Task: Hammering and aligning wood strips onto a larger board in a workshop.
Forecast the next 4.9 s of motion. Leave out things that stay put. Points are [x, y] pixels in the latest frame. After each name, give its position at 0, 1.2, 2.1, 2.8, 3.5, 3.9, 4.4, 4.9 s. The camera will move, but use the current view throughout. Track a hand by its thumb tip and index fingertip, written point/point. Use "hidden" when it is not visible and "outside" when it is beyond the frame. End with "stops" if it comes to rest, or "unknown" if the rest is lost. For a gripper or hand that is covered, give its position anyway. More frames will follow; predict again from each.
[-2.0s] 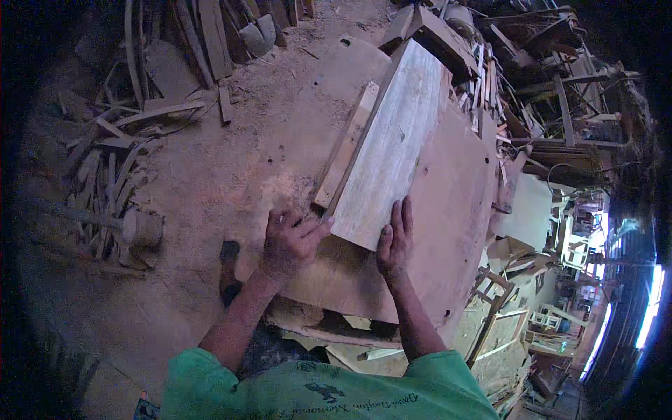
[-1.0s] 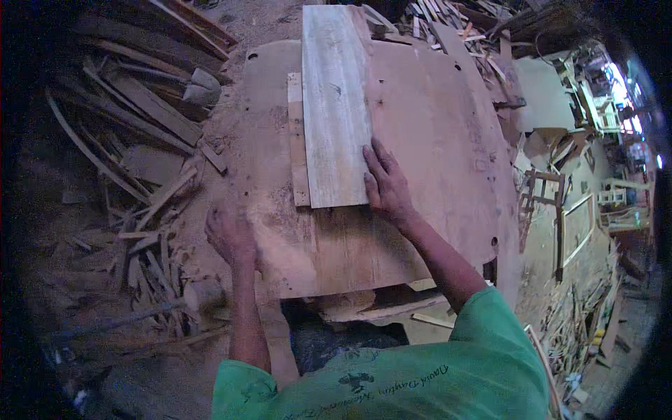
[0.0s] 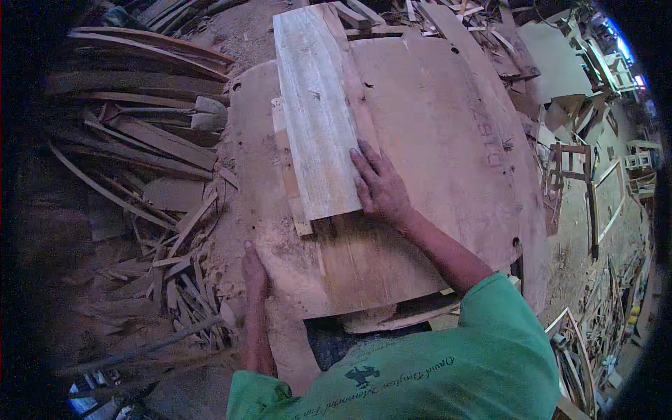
wide pale wooden plank: [319, 111] [307, 56] [311, 55] [397, 104] [524, 337] [576, 318] [457, 330] [385, 328]
left hand: [248, 243]/[263, 249] [256, 240]/[264, 248] [261, 238]/[268, 246] [261, 236]/[260, 240] [495, 334]/[515, 339] [532, 372]/[559, 349] [412, 400]/[394, 376] [363, 395]/[363, 383]
right hand: [359, 179]/[355, 150] [338, 94]/[342, 67] [344, 75]/[360, 79] [464, 152]/[469, 153] [544, 368]/[538, 356] [528, 332]/[523, 312] [468, 341]/[451, 326] [408, 330]/[411, 306]

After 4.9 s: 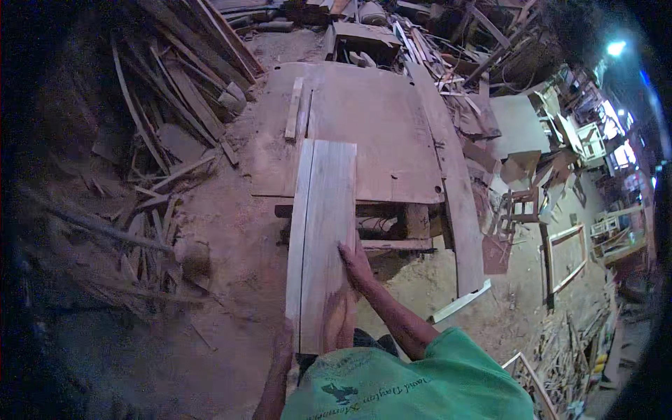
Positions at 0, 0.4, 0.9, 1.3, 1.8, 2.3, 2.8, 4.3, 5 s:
wide pale wooden plank: [323, 244] [322, 235] [319, 226] [322, 210] [324, 189] [325, 150] [320, 145] [318, 95] [325, 86]
left hand: [288, 324]/[290, 323] [292, 309]/[300, 311] [281, 300]/[286, 298] [290, 284]/[293, 280] [294, 253]/[293, 251] [298, 194]/[276, 204] [293, 191]/[273, 203] [293, 155]/[296, 144] [288, 139]/[295, 130]
right hand: [342, 242]/[348, 232] [341, 230]/[347, 216] [338, 222]/[343, 209] [341, 207]/[355, 192] [343, 180]/[350, 167] [343, 135]/[347, 129] [327, 230]/[330, 197] [327, 157]/[333, 126] [330, 142]/[327, 120]

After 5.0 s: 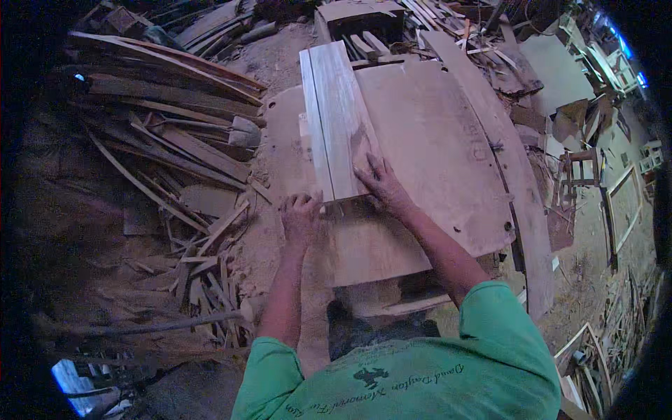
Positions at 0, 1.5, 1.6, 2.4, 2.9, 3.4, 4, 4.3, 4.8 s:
wide pale wooden plank: [338, 121] [327, 84] [334, 84] [345, 77] [374, 112] [432, 227] [468, 273] [432, 233] [436, 239]
narrow pale wood strip: hidden [330, 87] [328, 88] [319, 75] [297, 111] [284, 154] [510, 306] [481, 348] [532, 288]
left hand: [316, 208]/[321, 194] [313, 139]/[313, 134] [311, 132]/[312, 126] [325, 71]/[320, 63] [264, 149]/[268, 151] [271, 203]/[284, 195] [471, 336]/[467, 326] [422, 291]/[393, 274] [429, 309]/[406, 303]
right hand: [368, 193]/[356, 168] [371, 141]/[364, 115] [370, 139]/[369, 111] [371, 93]/[375, 86] [433, 149]/[427, 150] [468, 312]/[468, 298] [509, 350]/[512, 344] [507, 361]/[501, 358] [513, 329]/[512, 325]

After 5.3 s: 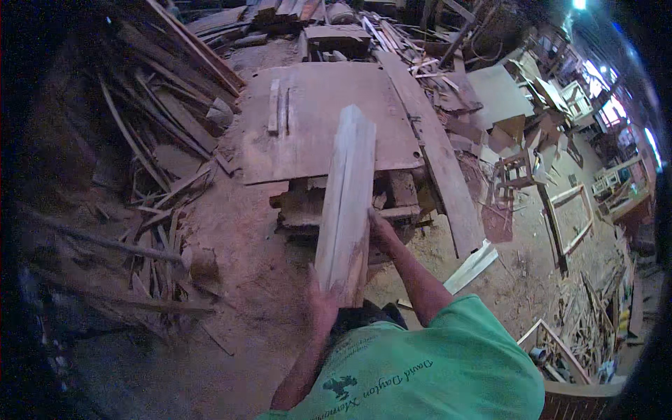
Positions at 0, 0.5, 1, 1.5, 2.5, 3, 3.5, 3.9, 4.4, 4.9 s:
wide pale wooden plank: [348, 205] [318, 220] [299, 206] [297, 186] [299, 154] [299, 143] [292, 137] [291, 132] [289, 127] [288, 114]
left hand: [337, 280]/[314, 271] [313, 297]/[313, 297] [286, 274]/[292, 270] [285, 252]/[286, 251] [292, 204]/[294, 209] [284, 187]/[287, 190] [285, 183]/[282, 186] [287, 179]/[286, 182] [280, 170]/[278, 169] [277, 155]/[278, 158]
right hand: [363, 216]/[357, 216] [326, 207]/[332, 191] [308, 187]/[318, 172] [311, 172]/[317, 158] [309, 133]/[310, 126] [311, 122]/[311, 115] [308, 186]/[312, 168] [309, 175]/[310, 161] [308, 166]/[308, 153] [308, 151]/[306, 139]

